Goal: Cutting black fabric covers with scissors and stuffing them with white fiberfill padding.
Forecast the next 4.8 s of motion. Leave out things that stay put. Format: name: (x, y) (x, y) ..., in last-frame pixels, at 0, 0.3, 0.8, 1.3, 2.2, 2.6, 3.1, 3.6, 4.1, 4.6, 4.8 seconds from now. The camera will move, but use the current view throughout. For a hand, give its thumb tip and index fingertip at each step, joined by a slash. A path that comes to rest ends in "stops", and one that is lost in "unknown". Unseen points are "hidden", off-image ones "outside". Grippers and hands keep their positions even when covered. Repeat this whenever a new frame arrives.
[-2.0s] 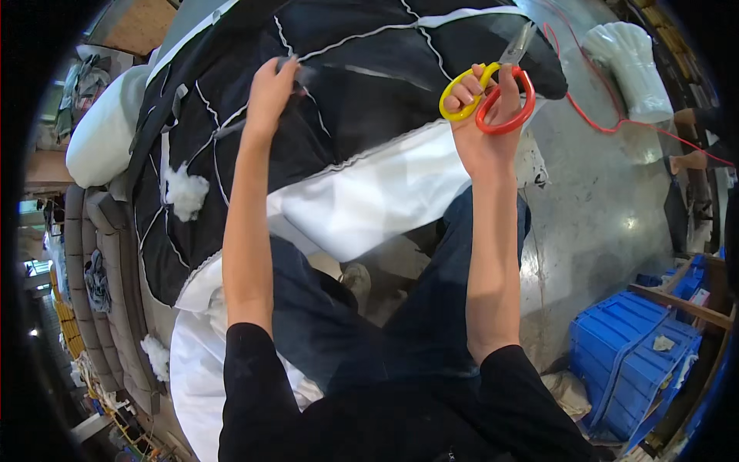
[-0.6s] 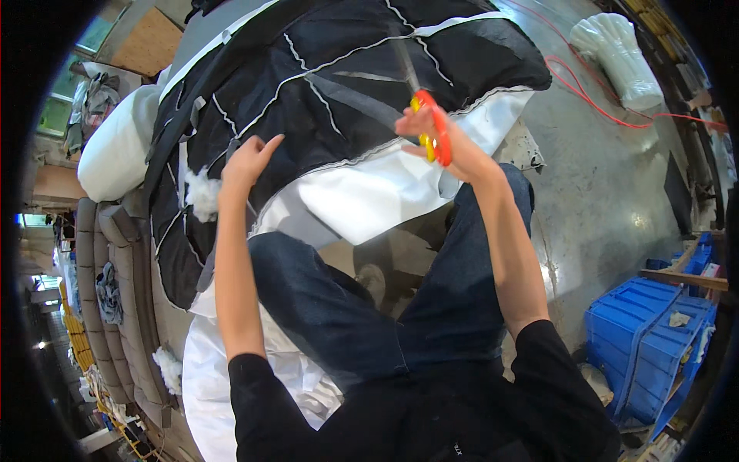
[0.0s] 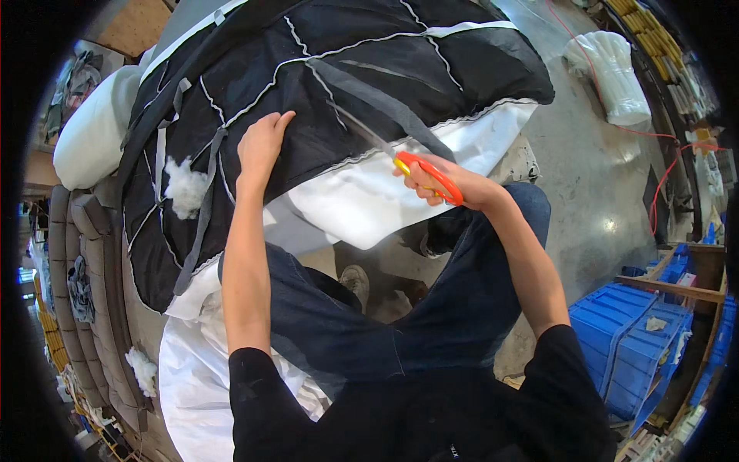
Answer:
scissors with red and yellow handles: (404, 163) (391, 180) (375, 173) (382, 172) (381, 165) (389, 162) (363, 150) (307, 122) (287, 113) (354, 131) (340, 132)
black fabric cover with white seams: (312, 104) (304, 104) (303, 106) (304, 115) (303, 118) (299, 119) (299, 117) (292, 123) (281, 129) (287, 122) (287, 122)
left hand: (295, 116)/(278, 131) (291, 107)/(276, 121) (289, 110)/(274, 129) (303, 149)/(334, 175) (311, 166)/(328, 197) (308, 167)/(325, 196) (315, 169)/(329, 203) (327, 173)/(338, 207) (333, 174)/(346, 211) (316, 173)/(319, 205) (287, 141)/(281, 143)
right hand: (409, 177)/(395, 176) (396, 194)/(389, 194) (385, 191)/(385, 194) (383, 189)/(380, 188) (383, 170)/(376, 175) (402, 158)/(387, 169) (375, 160)/(364, 163) (303, 122)/(317, 140) (277, 118)/(310, 126) (357, 136)/(359, 144) (336, 147)/(342, 147)

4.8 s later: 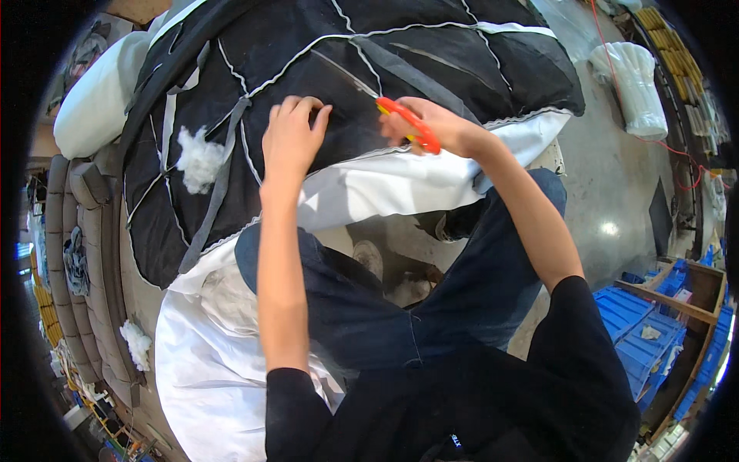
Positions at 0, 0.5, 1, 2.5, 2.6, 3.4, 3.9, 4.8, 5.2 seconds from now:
scissors with red and yellow handles: (386, 107) (372, 90) (378, 93) (332, 92) (330, 93) (600, 190) hidden hidden hidden
black fabric cover with white seams: (326, 90) (336, 84) (341, 79) (248, 120) (246, 123) (255, 119) (308, 94) (308, 94) (325, 71)
small tuft of white fiberfill: (200, 159) (200, 159) (200, 159) (200, 159) (200, 159) (200, 159) (200, 159) (322, 92) (326, 105)
left hand: (323, 110)/(315, 111) (304, 132)/(319, 102) (303, 144)/(308, 133) (328, 128)/(329, 127) (329, 128)/(330, 127) (311, 153)/(305, 142) (277, 133)/(271, 127) (337, 115)/(329, 91) (327, 128)/(324, 113)
right hand: (383, 123)/(384, 123) (372, 90)/(358, 104) (375, 100)/(373, 117) (324, 78)/(348, 105) (323, 78)/(349, 105) (607, 192)/(586, 189) (519, 305)/(519, 309) (382, 125)/(391, 98) (369, 104)/(373, 98)

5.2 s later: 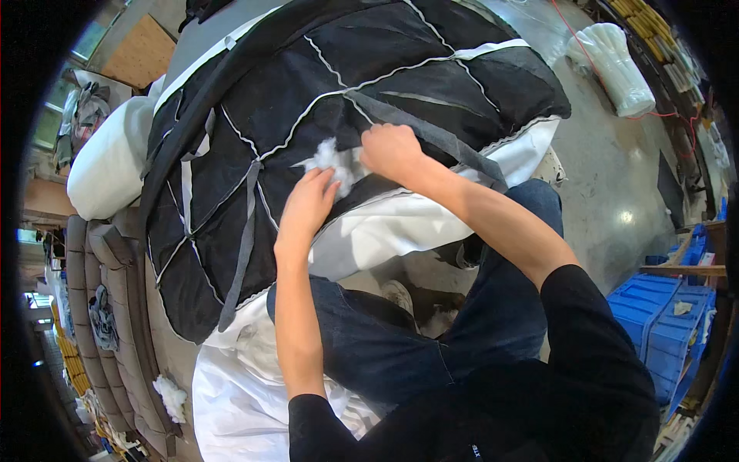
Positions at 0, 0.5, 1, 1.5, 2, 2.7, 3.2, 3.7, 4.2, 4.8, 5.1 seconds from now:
black fabric cover with white seams: (323, 136) (343, 114) (364, 112) (366, 117) (365, 122) (344, 138) (304, 172) stops
large clump of white fiberfill: hidden hidden hidden hidden hidden hidden hidden hidden hidden (370, 447) outside
left hand: (334, 184)/(329, 171) (349, 147)/(340, 124) (338, 162)/(338, 148) (357, 169)/(353, 149) (345, 160)/(338, 138) (354, 145)/(351, 127) (341, 405)/(333, 406) (412, 428)/(417, 431) (406, 446)/(413, 441) outside outside
right hand: (368, 156)/(372, 149) (385, 175)/(391, 177) (374, 163)/(381, 164) (379, 161)/(386, 161) (381, 162)/(388, 159) (375, 174)/(384, 170) (398, 164)/(396, 152) (422, 148)/(418, 142) (422, 149)/(416, 140) (419, 159)/(414, 152) (397, 184)/(391, 180)

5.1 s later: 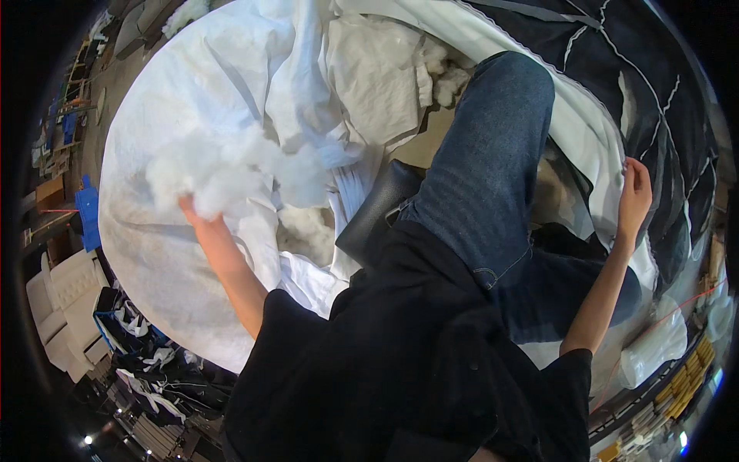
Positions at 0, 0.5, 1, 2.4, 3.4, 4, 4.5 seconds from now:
black fabric cover with white seams: (647, 98) (647, 98) (647, 98) (644, 114) (643, 115) (638, 111) (654, 127)
large clump of white fiberfill: (231, 173) (246, 152) (569, 28) (617, 123) (621, 107) (620, 107) (612, 119)
left hand: (242, 207)/(218, 200) (228, 252)/(199, 247) (253, 192)/(233, 178) (609, 123)/(628, 127) (614, 111)/(625, 107) (608, 122)/(616, 129) (615, 122)/(616, 124)
right hand: (633, 167)/(630, 160) (335, 158)/(333, 103) (566, 69)/(581, 43) (619, 151)/(625, 152) (605, 145)/(607, 137) (605, 138)/(613, 141) (654, 165)/(649, 162)

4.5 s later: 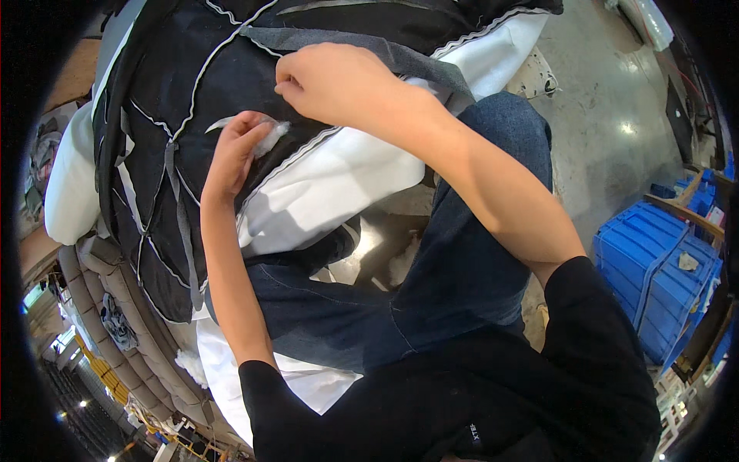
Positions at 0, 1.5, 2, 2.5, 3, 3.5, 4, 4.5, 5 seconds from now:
black fabric cover with white seams: (240, 90) (251, 81) (246, 80) (261, 76) (258, 82) (251, 83) (264, 82) (219, 173) (219, 173)
left hand: (268, 130)/(272, 122) (253, 103)/(251, 90) (258, 101)/(257, 91) (276, 146)/(269, 122) (275, 103)/(274, 109) (255, 119)/(254, 114) (290, 117)/(284, 122) (273, 178)/(276, 160) (399, 358)/(396, 361)
right hand: (290, 88)/(297, 86) (278, 93)/(295, 88) (268, 109)/(286, 99) (281, 91)/(296, 88) (284, 97)/(297, 95) (286, 99)/(297, 91) (312, 100)/(321, 92) (282, 105)/(298, 92) (321, 87)/(327, 53)

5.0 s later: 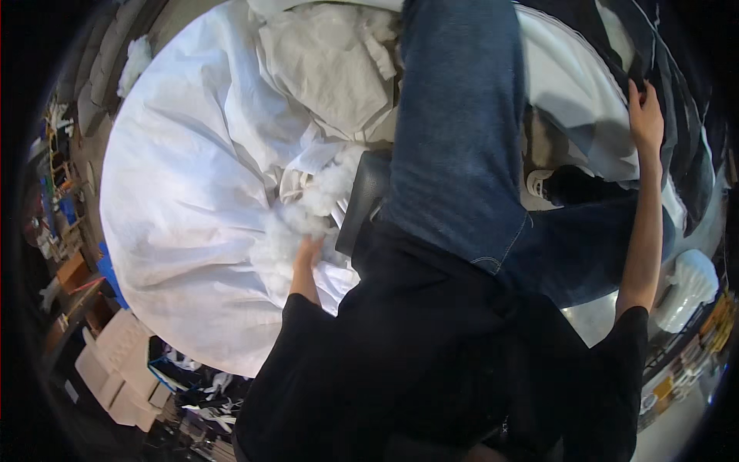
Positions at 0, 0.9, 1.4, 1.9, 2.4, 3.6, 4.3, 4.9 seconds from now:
black fabric cover with white seams: (647, 58) (647, 58) (647, 58) (647, 58) (592, 1) (638, 35) (642, 34) outside
handful of white fiberfill: (329, 185) (349, 185) (279, 168) (431, 160) (579, 25) hidden (569, 23) hidden
left hand: (320, 237)/(310, 235) (345, 203)/(349, 186) (272, 199)/(261, 179) (436, 185)/(458, 155) (288, 250)/(272, 228) (604, 56)/(598, 54) (596, 29)/(607, 16) (586, 16)/(577, 8)
right hand: (630, 82)/(644, 82) (630, 107)/(639, 96) (641, 92)/(635, 80) (536, 186)/(532, 145) (593, 37)/(599, 39) (667, 111)/(665, 107) (638, 79)/(631, 66) (580, 30)/(574, 33)

